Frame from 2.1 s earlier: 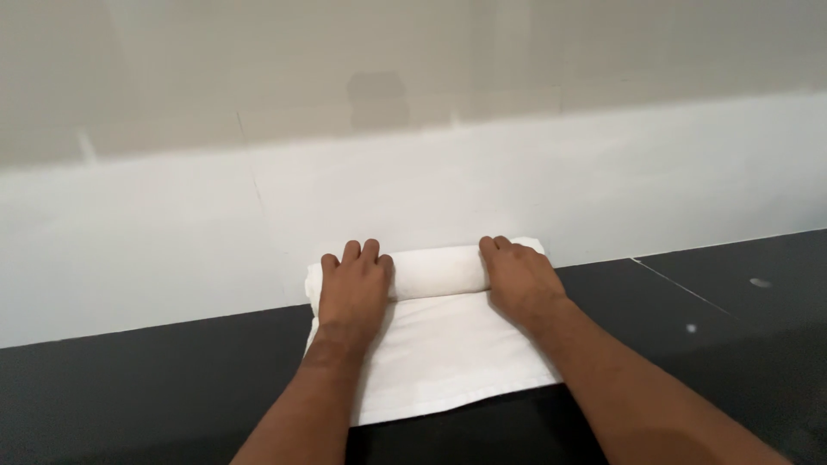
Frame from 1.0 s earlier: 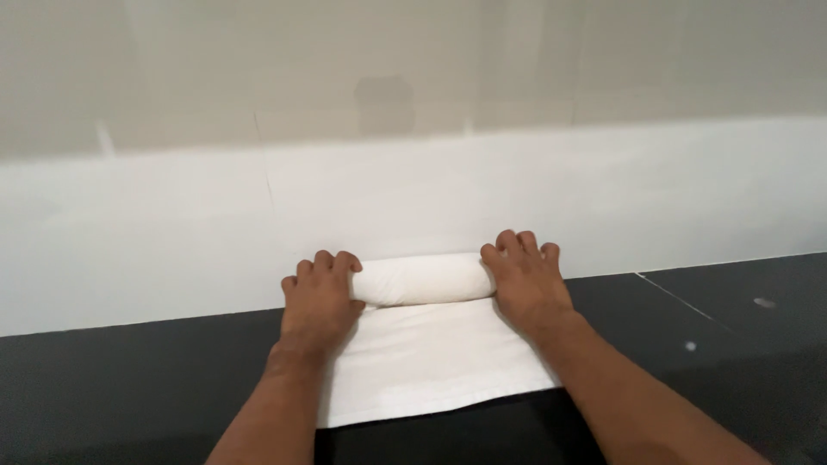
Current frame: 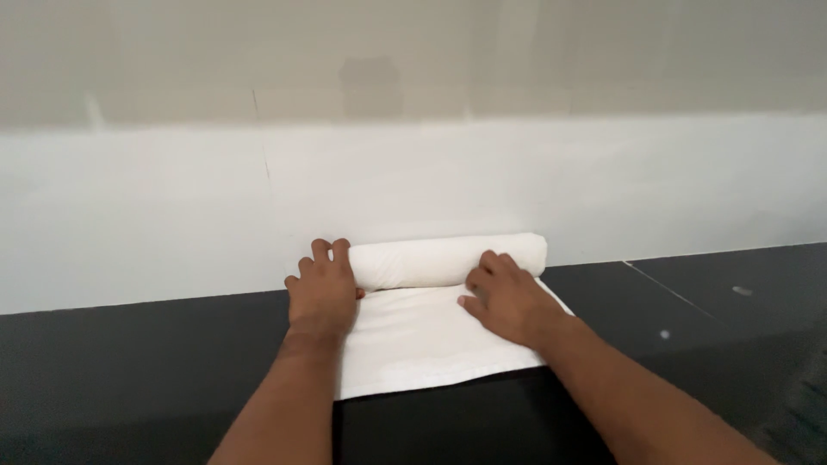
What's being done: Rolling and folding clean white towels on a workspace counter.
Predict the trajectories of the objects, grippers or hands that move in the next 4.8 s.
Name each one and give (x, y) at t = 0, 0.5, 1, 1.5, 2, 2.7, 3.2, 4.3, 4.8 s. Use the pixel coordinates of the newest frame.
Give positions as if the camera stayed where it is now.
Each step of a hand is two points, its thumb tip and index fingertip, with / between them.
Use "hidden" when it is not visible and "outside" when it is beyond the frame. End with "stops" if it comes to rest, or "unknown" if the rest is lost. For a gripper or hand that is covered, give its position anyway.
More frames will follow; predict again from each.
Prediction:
left hand: (358, 293)/(341, 248) (358, 290)/(341, 245) (359, 292)/(340, 245) (407, 289)/(412, 274) (384, 322)/(374, 321) (441, 309)/(432, 301) (399, 313)/(392, 311) (353, 278)/(363, 263) (357, 277)/(366, 259)
right hand: (466, 299)/(475, 289) (465, 334)/(514, 333) (428, 282)/(441, 239) (434, 303)/(435, 248) (435, 307)/(438, 251) (435, 305)/(436, 252) (442, 308)/(437, 253) (483, 284)/(459, 246) (474, 285)/(466, 255)

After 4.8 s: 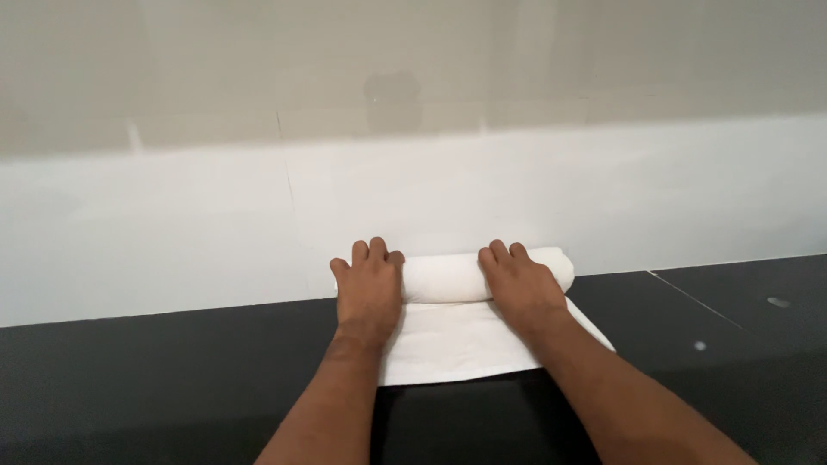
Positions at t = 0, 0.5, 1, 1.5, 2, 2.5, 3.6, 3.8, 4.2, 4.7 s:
off-white rolled towel: (451, 297) (455, 296) (455, 299) (451, 292) (454, 286) (454, 286) (462, 283) (463, 282) stops
left hand: (384, 283)/(393, 265) (389, 279)/(391, 256) (394, 295)/(399, 267) (385, 292)/(388, 266) (385, 282)/(396, 248) (390, 304)/(389, 258) (383, 281)/(392, 251) (386, 292)/(391, 247) (413, 283)/(398, 248) (425, 298)/(392, 249)
right hand: (501, 294)/(492, 264) (496, 285)/(495, 256) (523, 290)/(498, 264) (524, 282)/(502, 254) (525, 287)/(509, 250) (531, 297)/(515, 253) (539, 301)/(524, 246) (527, 288)/(518, 240) (540, 281)/(516, 242) (532, 312)/(529, 246)

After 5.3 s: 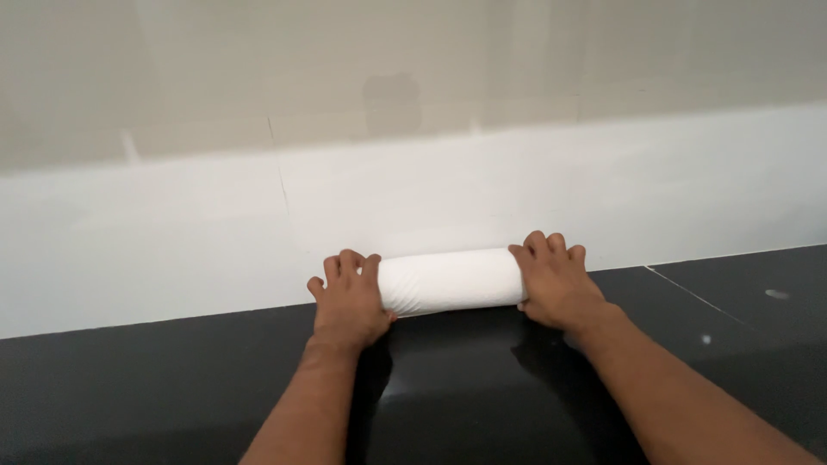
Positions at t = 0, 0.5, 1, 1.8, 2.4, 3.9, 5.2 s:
off-white rolled towel: (450, 280) (452, 284) (459, 282) (462, 287) (466, 277) (465, 294) outside
left hand: (392, 321)/(373, 260) (371, 302)/(341, 258) (382, 323)/(349, 258) (392, 330)/(363, 271) (388, 285)/(348, 256) (391, 298)/(361, 262) (737, 309)/(683, 239)
right hand: (526, 310)/(517, 247) (544, 302)/(539, 243) (551, 305)/(545, 245) (560, 308)/(561, 252) (565, 258)/(568, 244) (555, 289)/(565, 260) outside

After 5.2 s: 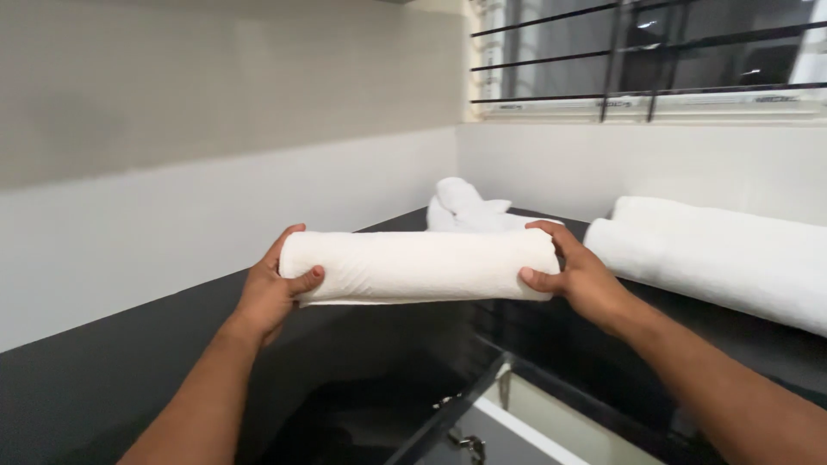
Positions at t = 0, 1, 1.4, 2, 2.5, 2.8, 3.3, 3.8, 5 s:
off-white rolled towel: (419, 266) (687, 290) (742, 301) (759, 308) (763, 307) (766, 309) (756, 312) (749, 309) (749, 309)
left hand: (326, 269)/(303, 227) (580, 274)/(569, 238) (631, 274)/(619, 241) (647, 274)/(635, 253) (650, 266)/(610, 244) (657, 267)/(619, 233) (664, 276)/(645, 246) (602, 240)/(584, 224) (601, 251)/(586, 252)
right hand: (520, 272)/(527, 227) (798, 334)/outside outside outside outside outside outside outside (809, 316)/(820, 273)

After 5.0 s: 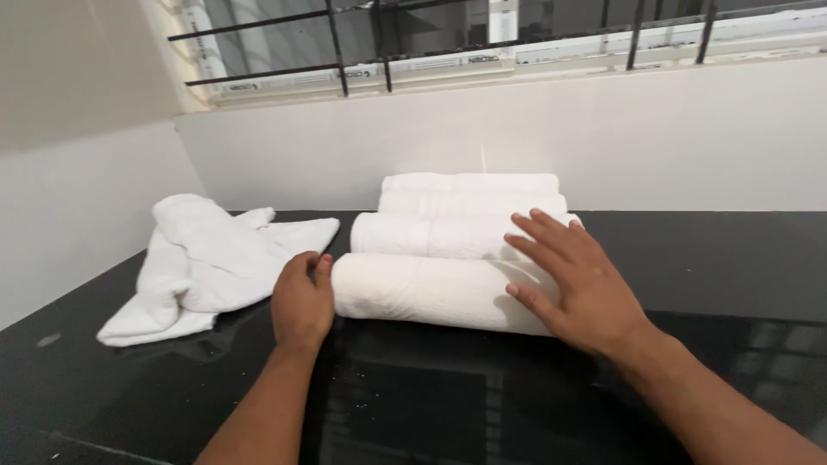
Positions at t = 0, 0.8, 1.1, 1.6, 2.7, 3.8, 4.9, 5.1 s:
white towel with yellow tag: (211, 267) (211, 267) (211, 267) (211, 256) (176, 253) (128, 273) (81, 323) (72, 329)
left hand: (325, 256)/(315, 257) (185, 327)/(166, 316) (175, 328)/(154, 310) (147, 322)/(132, 315) (82, 322)/(92, 314) (47, 333)/(39, 337) outside outside
right hand: (512, 286)/(512, 234) (403, 304)/(391, 261) (303, 303)/(303, 273) (222, 301)/(233, 280) (105, 275)/(105, 261) (52, 312)/(78, 301) (29, 332)/(59, 299) (11, 349)/(36, 332)

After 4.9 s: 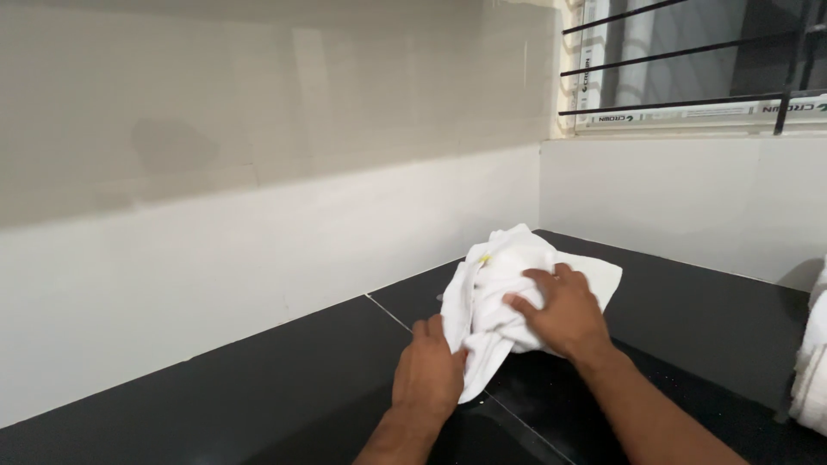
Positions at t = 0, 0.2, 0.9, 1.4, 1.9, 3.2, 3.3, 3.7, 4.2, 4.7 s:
white towel with yellow tag: (517, 297) (510, 299) (510, 313) (485, 313) (449, 302) (454, 323) (462, 327) (472, 337) (462, 340) (463, 343)
left hand: (467, 349)/(444, 331) (436, 353)/(429, 356) (370, 354)/(363, 329) (407, 364)/(404, 358) (287, 305)/(286, 300) (275, 390)/(264, 380) (295, 432)/(288, 420) (372, 362)/(334, 363) (286, 430)/(287, 434) (325, 377)/(329, 370)
right hand: (516, 293)/(529, 274) (506, 302)/(515, 295) (589, 290)/(598, 285) (511, 275)/(525, 271) (523, 272)/(537, 263) (446, 302)/(450, 299) (489, 309)/(486, 300) (485, 317)/(471, 312) (500, 311)/(494, 301) (471, 318)/(457, 303)

